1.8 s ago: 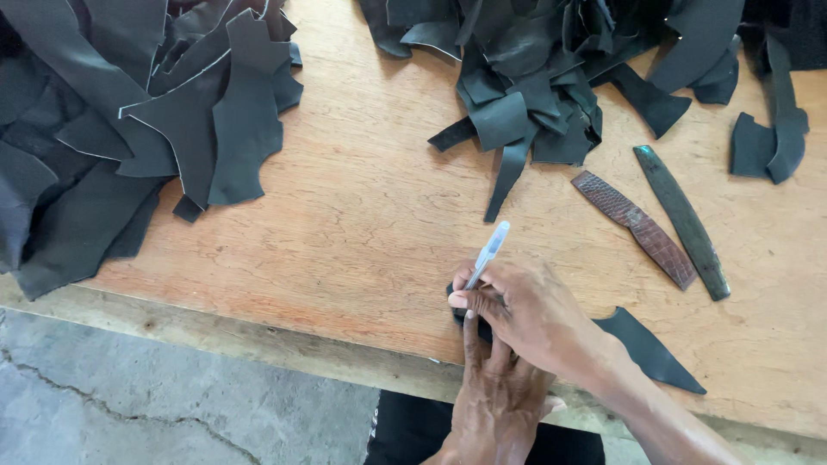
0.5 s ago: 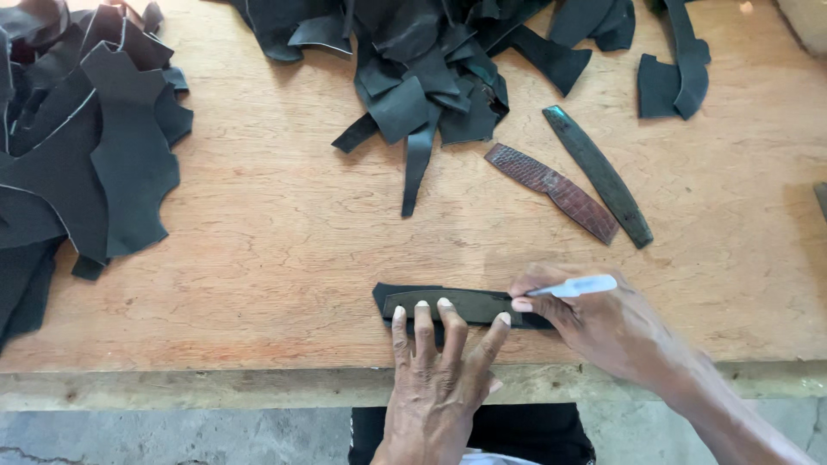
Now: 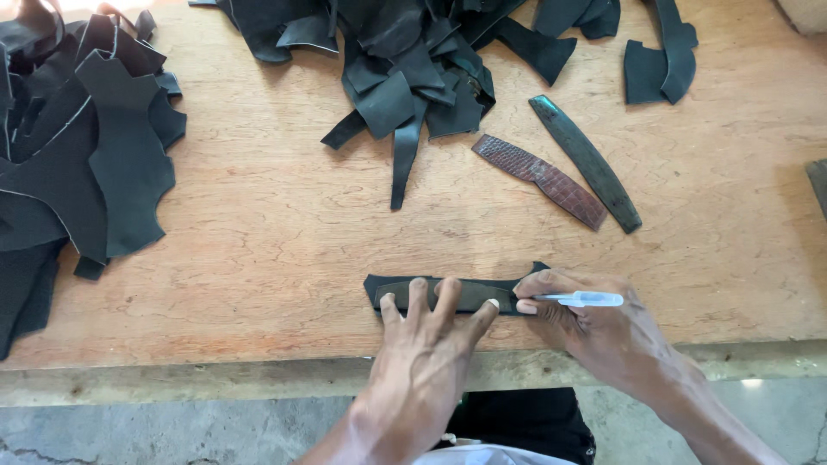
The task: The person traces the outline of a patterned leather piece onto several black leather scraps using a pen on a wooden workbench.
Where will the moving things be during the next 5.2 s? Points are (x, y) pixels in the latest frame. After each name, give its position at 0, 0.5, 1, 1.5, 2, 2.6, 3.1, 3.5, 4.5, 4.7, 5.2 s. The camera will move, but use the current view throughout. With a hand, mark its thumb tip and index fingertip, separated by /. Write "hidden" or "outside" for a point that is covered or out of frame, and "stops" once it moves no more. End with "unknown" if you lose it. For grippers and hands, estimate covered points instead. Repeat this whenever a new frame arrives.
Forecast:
pen with pale blue cap: (578, 300) (515, 331) (450, 313) (602, 326) (593, 309) (467, 281) (637, 223) (625, 229) (601, 239) (570, 212) (654, 181)
short dark green template strip: (446, 296) (427, 296) (434, 298) (440, 299) (440, 304) (444, 289) (593, 233) (576, 232) (551, 245) (532, 222) (530, 215)
long black leather scrap with pointed end: (510, 291) (510, 291) (510, 291) (510, 291) (510, 291) (503, 300) (475, 277) (45, 124) (89, 155) stops
small rounded black leather scrap: hidden hidden hidden hidden hidden hidden hidden hidden outside (464, 172) (554, 180)
left hand: (444, 365)/(488, 304) (424, 276)/(494, 286) (436, 273)/(490, 287) (436, 274)/(490, 286) (416, 282)/(488, 289) (410, 319)/(403, 259) (374, 266)/(386, 251) outside outside (434, 167)/(441, 118) (532, 146)/(542, 109)
right hand: (524, 313)/(524, 292) (444, 338)/(437, 314) (393, 319)/(396, 303) (529, 325)/(527, 308) (534, 323)/(530, 311) (485, 307)/(502, 276) (628, 248)/(638, 244) (617, 249)/(632, 244) (602, 241)/(614, 238) (581, 223)/(590, 215) (621, 187)/(607, 179)

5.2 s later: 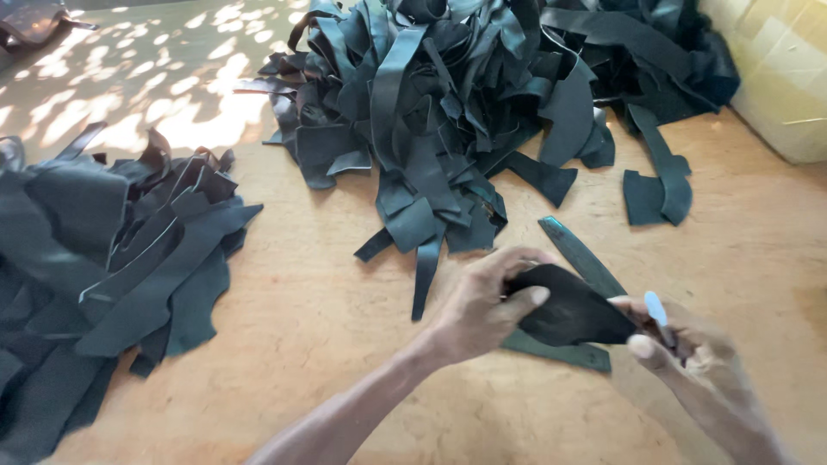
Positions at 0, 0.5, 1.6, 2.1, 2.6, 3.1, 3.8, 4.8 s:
pen with pale blue cap: (662, 323) (622, 180) (466, 159) (558, 268) (631, 378) (589, 306) (656, 340) (549, 386)
reddish-brown patterned leather piece: (554, 298) (554, 298) (554, 298) (554, 298) (554, 298) (556, 296) (566, 356) (503, 425)
small rounded black leather scrap: (572, 307) (676, 148) stops
wide black leather scrap with branching tab: hidden hidden (445, 187) (519, 312) (529, 416) (488, 411) (497, 419) (491, 401)
left hand: (541, 295)/(547, 265) (452, 195)/(407, 175) (413, 206)/(404, 183) (451, 321)/(441, 241) (449, 413)/(444, 401) (406, 400)/(413, 389) (420, 397)/(422, 389) (416, 400)/(424, 386)
right hand: (630, 328)/(619, 316) (608, 206)/(620, 187) (470, 200)/(482, 185) (568, 288)/(572, 285) (625, 401)/(635, 403) (595, 346)/(614, 322) (640, 378)/(633, 376) (559, 416)/(577, 414)

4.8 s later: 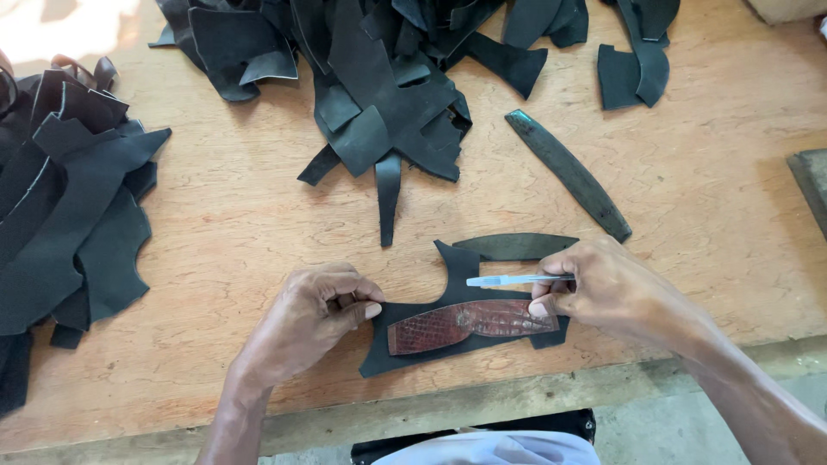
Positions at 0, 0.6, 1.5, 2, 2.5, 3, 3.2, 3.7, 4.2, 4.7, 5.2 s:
pen with pale blue cap: (517, 279) (505, 280) (498, 283) (500, 282) (536, 209) (379, 310) (382, 311) (393, 278) (435, 291) (577, 288) (613, 299)
reddish-brown patterned leather piece: (470, 322) (442, 320) (419, 326) (428, 324) (428, 346) (460, 331) (454, 332) (341, 370) (363, 363) (439, 340) (466, 333)
wide black leather scrap with branching tab: (459, 304) (467, 319) stops
left hand: (377, 313)/(385, 297) (382, 386)/(394, 380) (481, 432)/(481, 414) (509, 419)/(479, 343) (532, 420)/(494, 330) (521, 402)/(494, 343) (521, 401)/(497, 346) (529, 412)/(498, 331) (522, 411)/(497, 328) (515, 417)/(501, 328) (516, 417)/(502, 328)
right hand: (529, 307)/(546, 302) (539, 297)/(542, 296) (518, 307)/(542, 302) (511, 304)/(528, 279) (488, 261)/(477, 268) (357, 360)/(359, 340) (362, 356)/(363, 339) (364, 327)/(366, 314) (396, 323)/(395, 310) (521, 308)/(522, 289) (569, 318)/(554, 300)

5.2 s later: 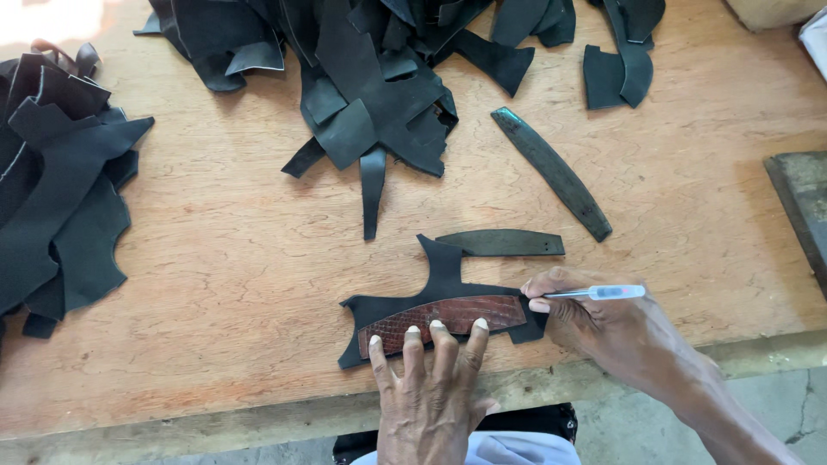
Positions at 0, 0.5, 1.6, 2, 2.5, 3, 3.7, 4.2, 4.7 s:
pen with pale blue cap: (592, 293) (625, 343) (479, 347) (530, 337) (564, 335) (606, 306) (564, 253) (626, 225) (614, 233)
reddish-brown patterned leather piece: (441, 319) (471, 312) (430, 319) (421, 328) (433, 327) (440, 323) (501, 240) (578, 204) (564, 208)
wide black leather scrap with branching tab: (441, 293) (441, 293) (441, 293) (441, 293) (441, 293) (441, 293) (451, 314) (490, 317) (9, 215)
left hand: (495, 409)/(483, 320) (432, 372)/(472, 315) (401, 310)/(471, 305) (397, 306)/(477, 311) (400, 309)/(477, 308) (408, 303)/(476, 306) (390, 305)/(387, 261) (446, 327)/(440, 294) outside
right hand: (549, 311)/(535, 293) (550, 339)/(541, 320) (420, 360)/(406, 341) (470, 342)/(457, 323) (506, 341)/(497, 325) (547, 331)/(544, 313) (558, 276)/(558, 267) (613, 246)/(635, 250) (598, 246)/(613, 243)

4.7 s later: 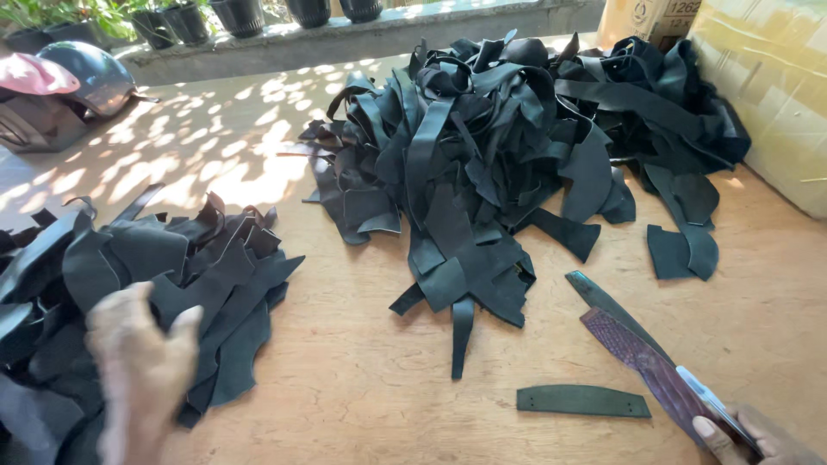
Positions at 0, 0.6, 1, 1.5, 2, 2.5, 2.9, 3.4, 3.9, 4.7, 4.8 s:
pen with pale blue cap: (711, 403) (723, 389) (726, 385) (746, 400) (730, 392) (663, 456) (587, 437) (569, 428) (580, 430) (625, 427) (617, 429)
reddish-brown patterned leather piece: (649, 368) (658, 347) (660, 343) (675, 365) (665, 356) outside outside (529, 448) (511, 440) outside outside
jagged black leather scrap with triangular tab: (450, 226) (459, 211) (489, 234) (552, 443) (541, 463) outside outside (540, 454) stops
left hand: (202, 302)/(150, 271) (468, 204)/(438, 176) (481, 204)/(485, 188) (496, 438)/(486, 407) (454, 446)/(455, 423) (454, 461)/(451, 438) (442, 458)/(445, 416) (476, 458)/(460, 395) (476, 432)/(468, 409) outside/(453, 437) outside/(447, 436)
right hand: (694, 416)/(713, 416) (718, 396)/(728, 384) (720, 396)/(729, 395) (735, 416)/(753, 422) (724, 412)/(732, 400) outside outside (586, 431)/(573, 423) outside outside/(629, 443) outside/(630, 448)

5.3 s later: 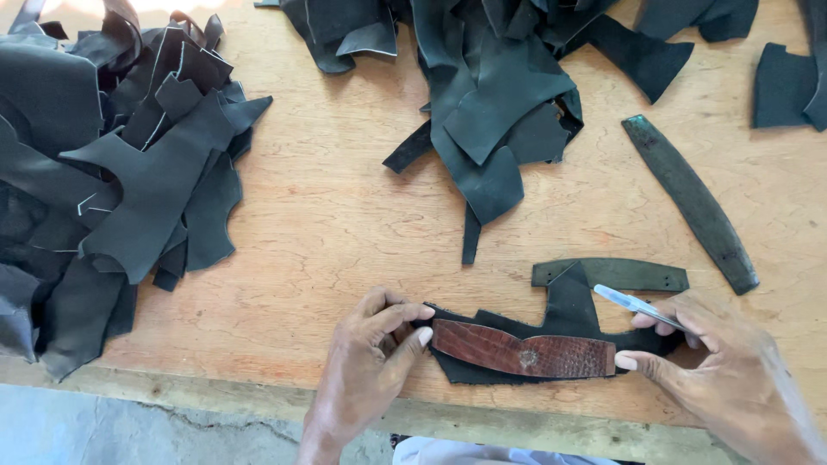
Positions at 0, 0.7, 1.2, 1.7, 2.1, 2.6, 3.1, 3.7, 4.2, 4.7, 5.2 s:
pen with pale blue cap: (640, 306) (639, 307) (640, 305) (640, 305) (643, 302) (638, 299) (648, 287) (456, 299) (441, 296) (457, 281) (534, 300)
reddish-brown patterned leather piece: (523, 354) (524, 353) (527, 350) (524, 350) (523, 350) (522, 347) (528, 348) (494, 335) (468, 326) (478, 321) (490, 328)
left hand: (430, 334)/(432, 315) (437, 342)/(437, 317) (437, 340)/(438, 312) (429, 333)/(433, 316) (422, 357)/(422, 333) (576, 446)/(551, 363) (584, 455)/(560, 365) (580, 462)/(559, 370) (577, 451)/(564, 365) (572, 446)/(576, 367) (572, 446)/(574, 366)
right hand: (616, 364)/(642, 326) (614, 357)/(640, 323) (613, 357)/(643, 325) (617, 361)/(646, 324) (617, 353)/(643, 319) (617, 353)/(650, 320) (642, 341)/(664, 322) (418, 350)/(429, 336) (410, 343)/(417, 325) (422, 322)/(430, 315) (490, 329)/(488, 313)

